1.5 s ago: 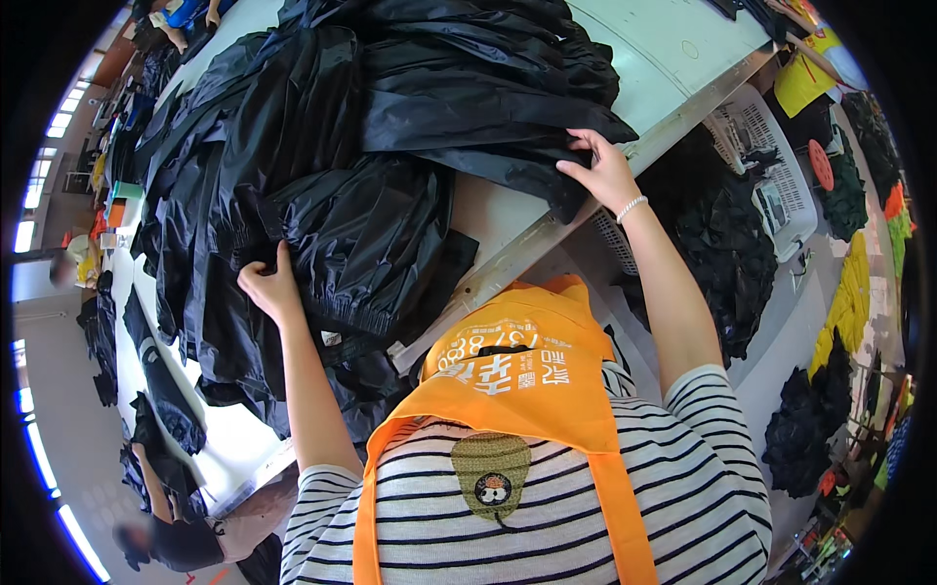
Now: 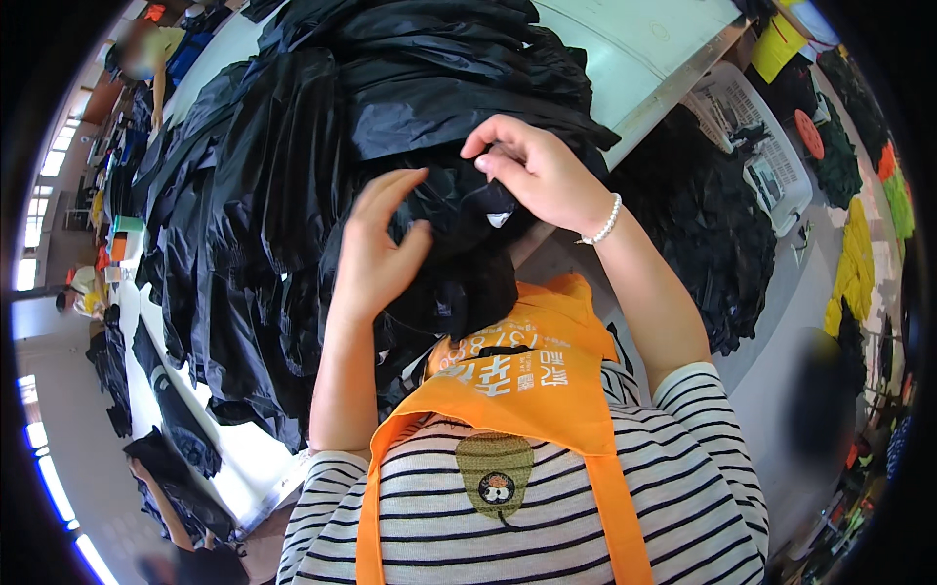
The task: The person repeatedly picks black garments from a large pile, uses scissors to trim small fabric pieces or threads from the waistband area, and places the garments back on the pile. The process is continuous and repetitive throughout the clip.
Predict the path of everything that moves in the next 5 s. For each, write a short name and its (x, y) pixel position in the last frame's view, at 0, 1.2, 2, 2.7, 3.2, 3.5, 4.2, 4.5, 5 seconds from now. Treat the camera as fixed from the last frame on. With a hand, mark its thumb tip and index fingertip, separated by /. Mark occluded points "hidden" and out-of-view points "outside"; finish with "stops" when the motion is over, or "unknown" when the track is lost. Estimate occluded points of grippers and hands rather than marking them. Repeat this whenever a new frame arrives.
small thread scissors: hidden (574, 173) (553, 201) (532, 200) (547, 194) (548, 188) (537, 209) (535, 209) (525, 209)
black garment with elastic waistband: (454, 249) (477, 258) (480, 255) (479, 258) (486, 262) stops
left hand: (425, 221)/(422, 178) (499, 211)/(509, 207) (483, 187)/(498, 198) (488, 196)/(502, 204) (506, 227)/(511, 217) (508, 229)/(512, 219) (502, 222)/(506, 211) (504, 225)/(507, 213) (508, 230)/(509, 217)
right hand: (481, 164)/(469, 158) (544, 181)/(539, 183) (549, 215)/(562, 195) (529, 206)/(541, 196) (514, 204)/(518, 202) (521, 196)/(520, 205) (524, 216)/(536, 209) (523, 219)/(533, 211) (515, 217)/(526, 209)

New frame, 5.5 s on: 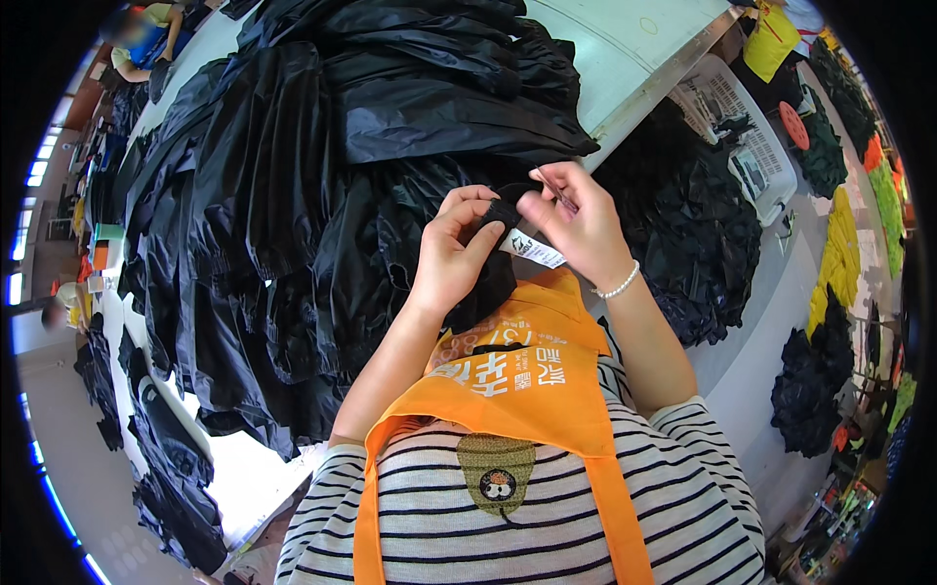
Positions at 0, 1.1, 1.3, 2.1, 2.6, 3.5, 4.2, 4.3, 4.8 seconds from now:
small thread scissors: (558, 192) (523, 214) (518, 211) (522, 213) (524, 216) (548, 206) (546, 213) (547, 213) (525, 206)
right hand: (525, 197)/(533, 186) (515, 223)/(528, 213) (509, 221)/(522, 211) (509, 221)/(519, 212) (515, 221)/(524, 213) (526, 194)/(530, 205) (518, 211)/(527, 207) stops

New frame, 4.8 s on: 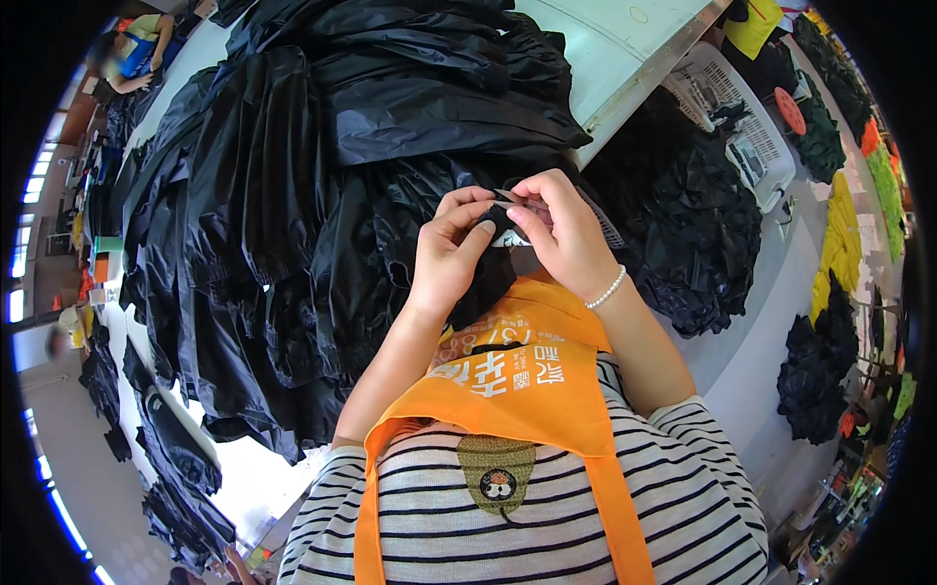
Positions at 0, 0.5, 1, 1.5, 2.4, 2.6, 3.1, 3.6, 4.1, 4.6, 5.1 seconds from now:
small thread scissors: (520, 200) (521, 197) (526, 202) (525, 205) (535, 205) (553, 197) (548, 223) (559, 211) (543, 213) (558, 176) (562, 177)
left hand: (490, 228)/(500, 209) (491, 229)/(501, 211) (490, 232)/(501, 212) (489, 231)/(499, 212) (490, 232)/(503, 213) (481, 228)/(495, 210) (496, 229)/(500, 205) (504, 232)/(505, 189) (503, 224)/(500, 210) (500, 222)/(495, 214) (494, 223)/(491, 213)
right hand: (514, 211)/(525, 196) (516, 205)/(526, 194) (517, 210)/(526, 198) (517, 212)/(524, 201) (506, 206)/(513, 196) (525, 192)/(532, 198) (512, 225)/(523, 227) (521, 226)/(531, 236) (527, 213)/(528, 206) (534, 188)/(532, 194) (550, 183)/(556, 186)

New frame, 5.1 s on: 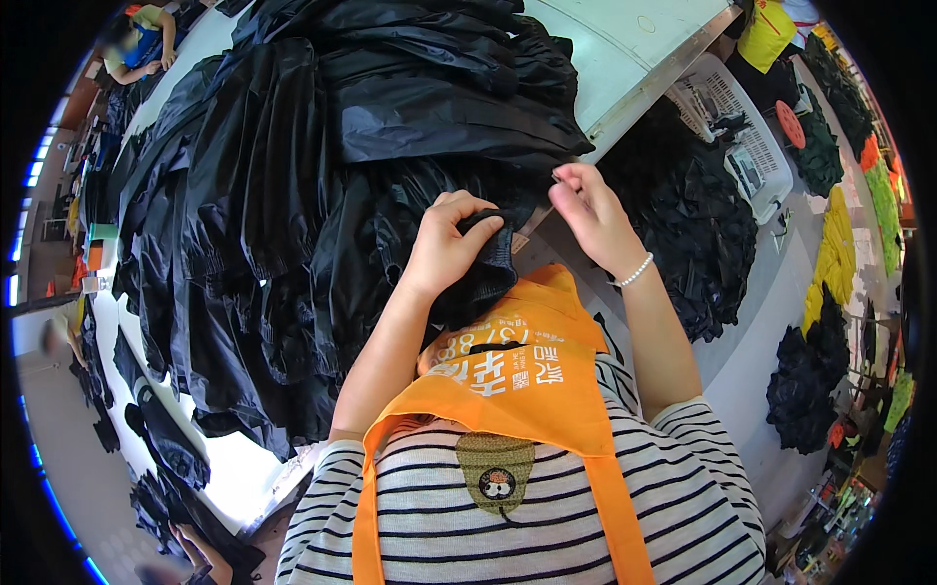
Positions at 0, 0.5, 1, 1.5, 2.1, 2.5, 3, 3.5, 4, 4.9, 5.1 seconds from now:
small thread scissors: (565, 183) (532, 216) (529, 214) (548, 210) (533, 196) (544, 181) (560, 160) (579, 133) (575, 166) (556, 206) (607, 165)
black garment with elastic waistband: (476, 272) (477, 273) (477, 273) (478, 273) (386, 251) (369, 239) (361, 249) stops
black garment with elastic waistband: (448, 124) (448, 124) (448, 124) (448, 124) (448, 124) (446, 103) (473, 100) (474, 103) (478, 132) (452, 118) (448, 119)
left hand: (496, 226)/(493, 216) (497, 226)/(498, 216) (500, 227)/(499, 216) (500, 227)/(499, 215) (218, 279)/(236, 287) (228, 206)/(232, 226) (518, 210)/(467, 152) (463, 134)/(463, 155) (459, 77)/(458, 67) (523, 193)/(518, 133) (516, 177)/(516, 148)
right hand: (553, 188)/(559, 192) (532, 222)/(538, 216) (521, 225)/(527, 216) (519, 215)/(525, 203) (507, 205)/(523, 170) (548, 93)/(563, 97) (557, 68)/(536, 85) (544, 136)/(530, 91) (545, 139)/(559, 161) (559, 129)/(551, 168) (561, 149)/(565, 157)

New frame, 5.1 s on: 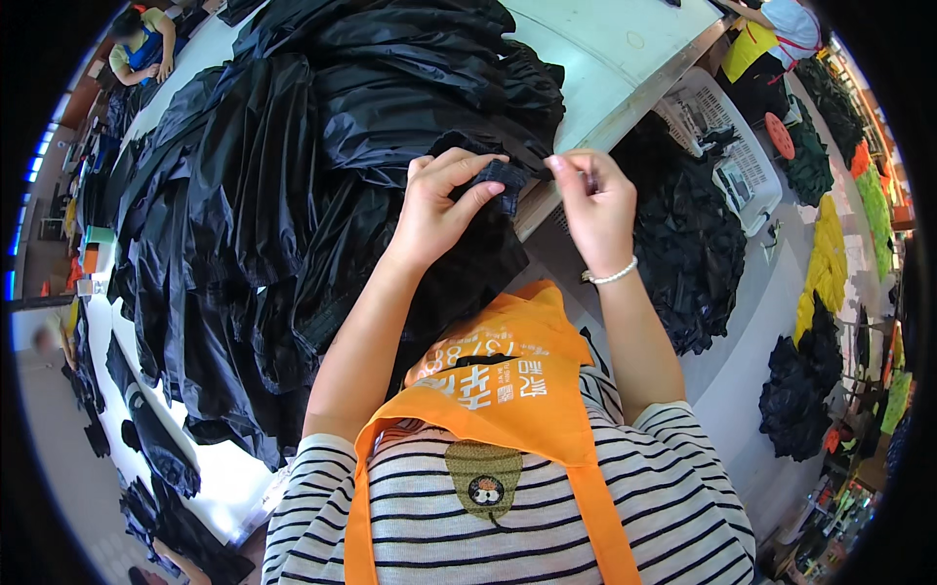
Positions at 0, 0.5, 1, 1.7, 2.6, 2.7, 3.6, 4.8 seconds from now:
small thread scissors: (587, 180) (554, 185) (563, 189) (549, 184) (528, 197) (528, 197) (522, 197) (538, 200)
left hand: (500, 193)/(500, 165) (502, 207)/(497, 189) (493, 210)/(486, 192) (488, 198)/(477, 193) (490, 201)/(483, 193) (490, 201)/(483, 193) (495, 206)/(488, 195) (483, 204)/(475, 157)
right hand: (543, 166)/(547, 173) (518, 174)/(528, 187) (521, 192)/(523, 192) (540, 199)/(549, 184) (517, 206)/(520, 193) (516, 207)/(519, 193) (508, 207)/(511, 192) (504, 206)/(513, 194)

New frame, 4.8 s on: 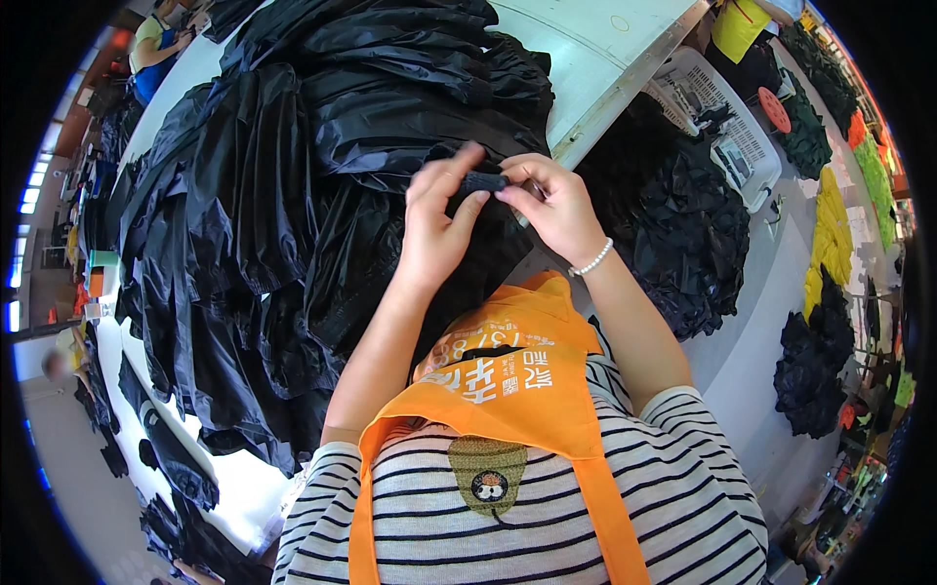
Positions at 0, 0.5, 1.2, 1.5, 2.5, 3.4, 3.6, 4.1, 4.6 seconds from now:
small thread scissors: (533, 187) (498, 179) (500, 164) (501, 158) (515, 175) (491, 179) (487, 180) hidden hidden
black garment with elastic waistband: (427, 143) (409, 151) (397, 150) (407, 150) (416, 154) (412, 157) (413, 157) (434, 205) (364, 269)
left hand: (478, 195)/(466, 149) (420, 207)/(431, 180) (434, 190)/(436, 173) (444, 182)/(454, 173) (459, 190)/(455, 185) (465, 196)/(463, 193) (465, 200)/(464, 194) (408, 280)/(409, 280) (207, 309)/(222, 311)
right hand: (499, 196)/(507, 183) (477, 183)/(487, 171) (433, 131)/(424, 131) (461, 179)/(460, 155) (513, 183)/(516, 174) (491, 192)/(497, 175) (493, 191)/(499, 174) (514, 158)/(516, 166) (515, 196)/(516, 186)

